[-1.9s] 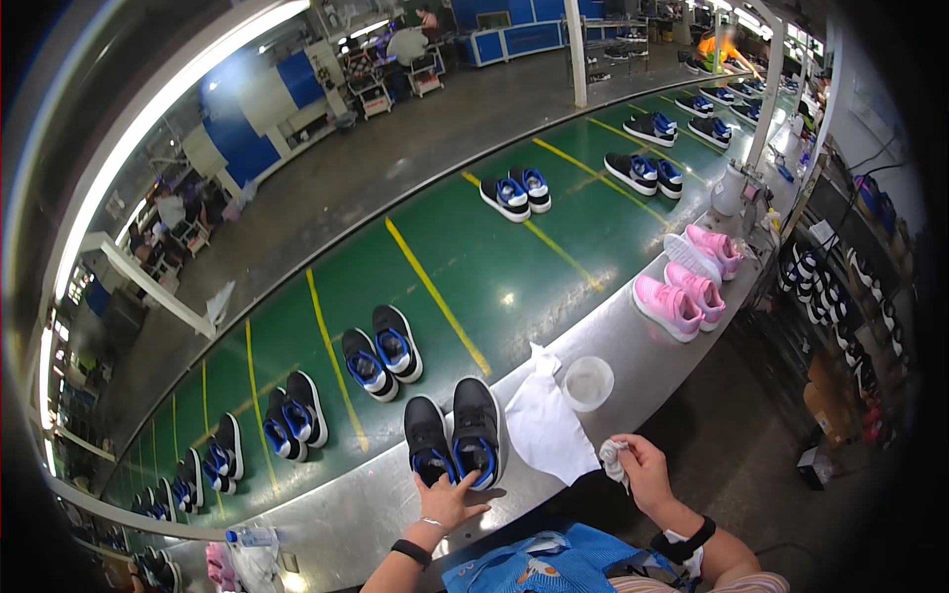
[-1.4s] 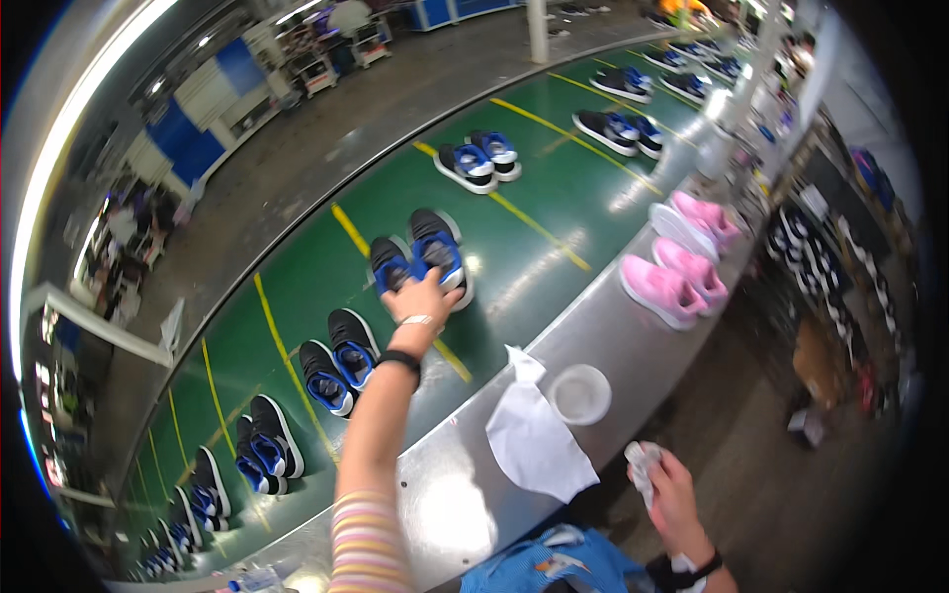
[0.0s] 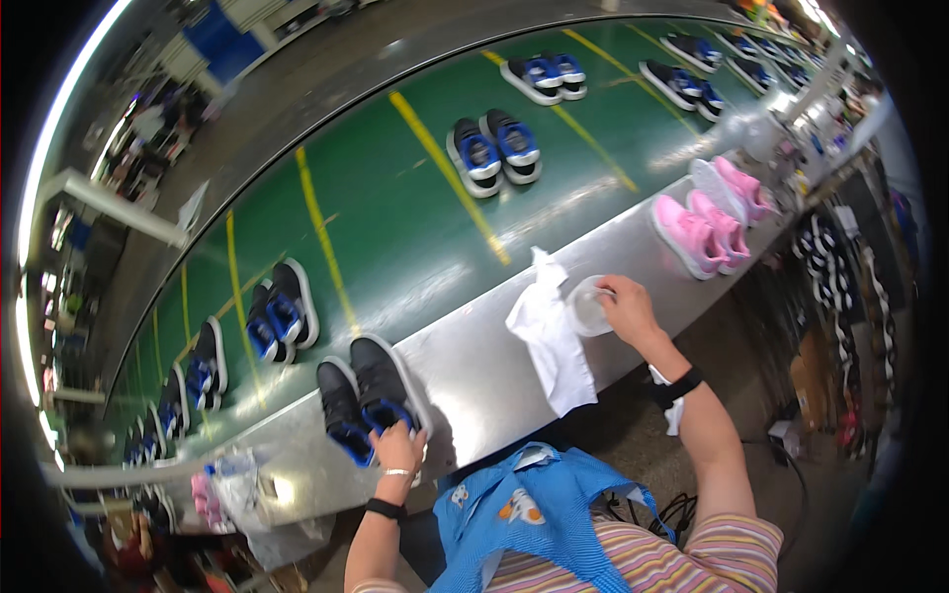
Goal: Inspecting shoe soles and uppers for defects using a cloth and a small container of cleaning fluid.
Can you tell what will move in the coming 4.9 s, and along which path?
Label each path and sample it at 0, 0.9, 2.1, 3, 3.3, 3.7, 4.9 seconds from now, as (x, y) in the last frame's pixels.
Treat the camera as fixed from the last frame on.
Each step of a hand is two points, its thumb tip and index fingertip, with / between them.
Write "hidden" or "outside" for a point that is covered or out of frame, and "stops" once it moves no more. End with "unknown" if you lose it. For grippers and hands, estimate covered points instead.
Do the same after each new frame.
black sneaker with white sole: (389, 388) (412, 436) (417, 454) (411, 454) (403, 424) (435, 363) (401, 388)
black sneaker with white sole: (344, 411) (340, 416) (340, 416) (340, 416) (340, 416) (340, 416) (367, 479)
small crumpled white wiping cloth: (602, 295) (408, 373) (457, 381) (437, 438) (455, 465) (473, 419) (349, 430)
left hand: (430, 434)/(408, 432) (437, 475)/(445, 479) (398, 495)/(417, 479) (396, 482)/(415, 466) (391, 448)/(415, 440) (477, 413)/(458, 406) (387, 503)/(404, 514)
right hand: (608, 294)/(603, 281) (416, 371)/(406, 370) (464, 384)/(453, 381) (455, 432)/(436, 430) (460, 451)/(445, 445) (488, 406)/(473, 392) (355, 427)/(346, 428)

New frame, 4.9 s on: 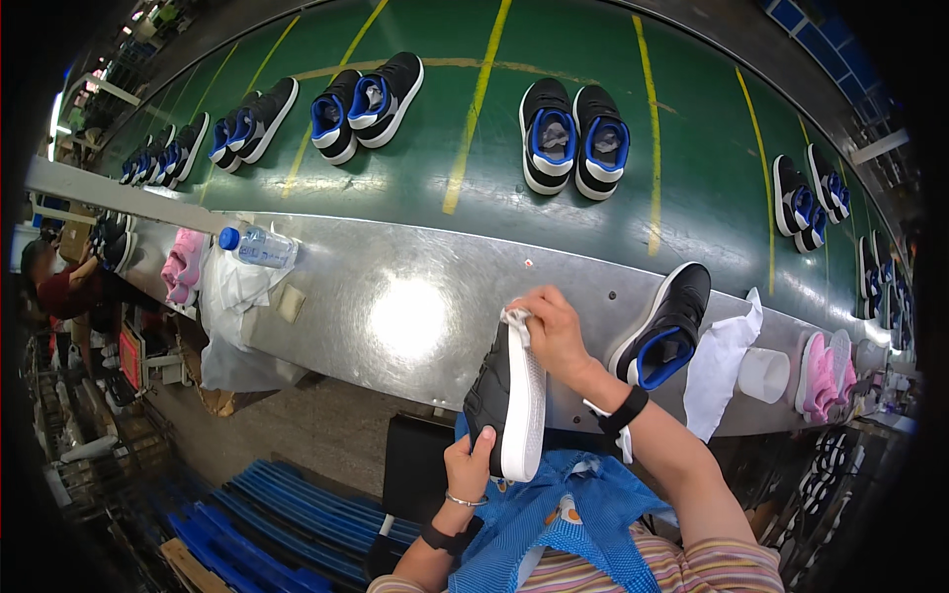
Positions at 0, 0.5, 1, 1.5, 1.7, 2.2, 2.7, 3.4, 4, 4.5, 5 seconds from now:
black sneaker with white sole: (663, 326) (663, 326) (663, 326) (663, 326) (663, 326) (663, 326) (663, 326) (761, 243) (767, 109) stops
black sneaker with white sole: (507, 394) (484, 378) (461, 372) (494, 362) (509, 351) (544, 373) (582, 276) (728, 207) (734, 82) stops
black sneaker with white sole: (599, 141) (599, 141) (599, 141) (599, 141) (599, 141) (599, 141) (599, 141) (599, 141) (599, 141) (650, 151) (575, 308)
black sneaker with white sole: (547, 135) (547, 135) (547, 135) (547, 135) (547, 135) (547, 135) (547, 135) (547, 135) (547, 135) (599, 124) (514, 267)
small crumpled white wiping cloth: (516, 319) (548, 312) (517, 318) (530, 418) (518, 448) (543, 455) (607, 475) (716, 440) (740, 436) (732, 364) (746, 359)
left hand: (487, 427)/(494, 448) (432, 405)/(457, 398) (418, 403)/(445, 391) (439, 386)/(467, 372) (469, 375)/(492, 387) (503, 402)/(510, 406) (558, 353)/(552, 326) (722, 281)/(701, 226) (698, 120)/(712, 98) (611, 199)/(600, 165) (507, 386)/(516, 354)
right hand: (526, 319)/(516, 313) (553, 313)/(546, 305) (519, 322)/(508, 313) (528, 421)/(520, 414) (529, 443)/(519, 434) (560, 452)/(544, 448) (618, 474)/(612, 464) (725, 440)/(722, 431) (739, 446)/(745, 432) (729, 373)/(728, 368) (749, 363)/(747, 356)

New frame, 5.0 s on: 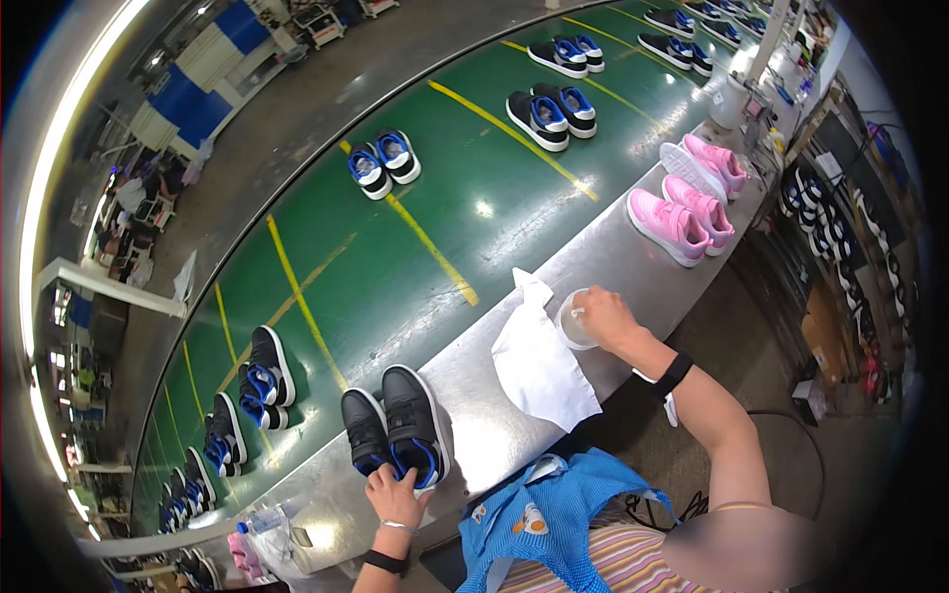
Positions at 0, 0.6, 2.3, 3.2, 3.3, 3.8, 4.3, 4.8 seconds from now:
black sneaker with white sole: (414, 425) (428, 464) (455, 483) (428, 412) (431, 410) (432, 442) stops
black sneaker with white sole: (368, 434) (366, 449) (366, 449) (366, 449) (366, 449) (370, 481) (385, 511) (383, 511)
small crumpled white wiping cloth: (578, 311) (473, 458) (478, 407) (496, 472) (494, 469) (417, 495) (387, 516) (363, 443)
left hand: (429, 493)/(414, 474) (439, 496)/(452, 497) (424, 511)/(442, 494) (465, 447)/(458, 465) (473, 442)/(461, 459) (392, 502)/(393, 513) (399, 535)/(417, 538) (392, 539)/(412, 543)
right hand: (583, 311)/(578, 308) (495, 460)/(477, 456) (479, 407)/(478, 405) (503, 458)/(493, 457) (505, 455)/(495, 455) (429, 501)/(413, 494) (388, 511)/(382, 510) (364, 444)/(365, 442)

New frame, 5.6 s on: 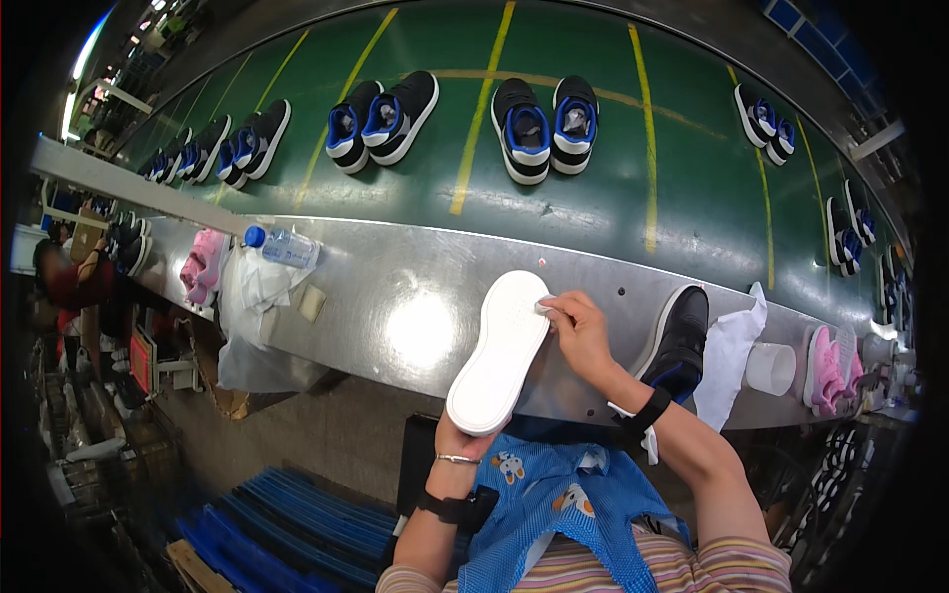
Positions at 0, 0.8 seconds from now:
black sneaker with white sole: (497, 351) (545, 343)
small crumpled white wiping cloth: (543, 307) (574, 376)
left hand: (457, 383)/(479, 372) (557, 396)/(536, 373)
right hand: (550, 314)/(542, 306) (581, 380)/(571, 369)

